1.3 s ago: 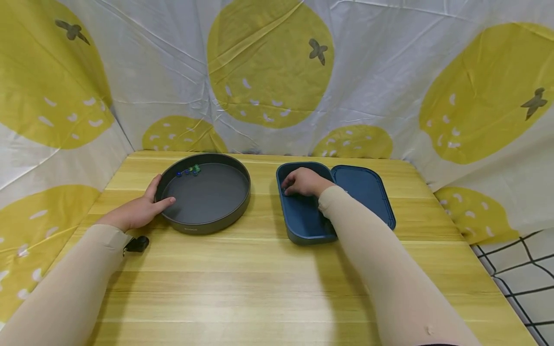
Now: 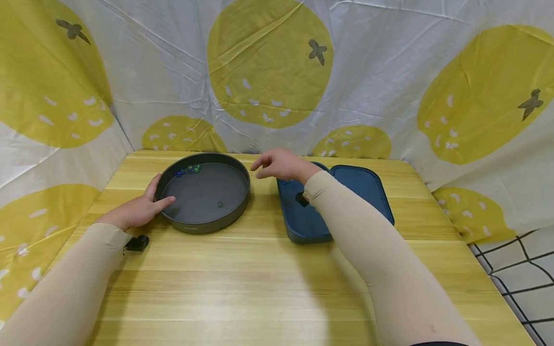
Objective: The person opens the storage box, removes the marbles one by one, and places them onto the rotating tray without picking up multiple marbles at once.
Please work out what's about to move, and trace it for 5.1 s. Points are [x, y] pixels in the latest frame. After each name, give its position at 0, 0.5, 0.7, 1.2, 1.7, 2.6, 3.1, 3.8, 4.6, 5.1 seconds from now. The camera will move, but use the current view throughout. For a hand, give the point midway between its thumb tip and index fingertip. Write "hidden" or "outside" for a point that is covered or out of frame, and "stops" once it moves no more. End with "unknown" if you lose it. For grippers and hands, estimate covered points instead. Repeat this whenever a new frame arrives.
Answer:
yellow-green glass marble: hidden [286, 182] [286, 182] [286, 182] [285, 180] [283, 178] [233, 182] [182, 172] stops
right hand: [259, 174] [297, 186] [297, 185] [291, 188] [288, 194] [287, 179] [241, 183] [299, 188] stops

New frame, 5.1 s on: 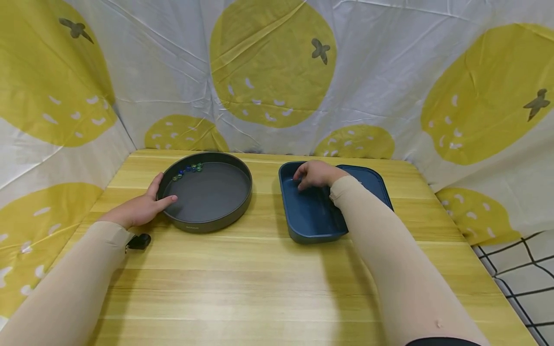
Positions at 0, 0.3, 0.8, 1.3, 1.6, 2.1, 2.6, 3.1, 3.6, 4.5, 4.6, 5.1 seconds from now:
blue glass marble: hidden hidden hidden [287, 199] [287, 200] [289, 198] [250, 178] [193, 174] stops
right hand: [302, 185] [302, 189] [293, 198] [294, 203] [294, 204] [296, 200] [257, 181] [278, 176] [301, 188] [298, 186] [297, 186] [291, 190]

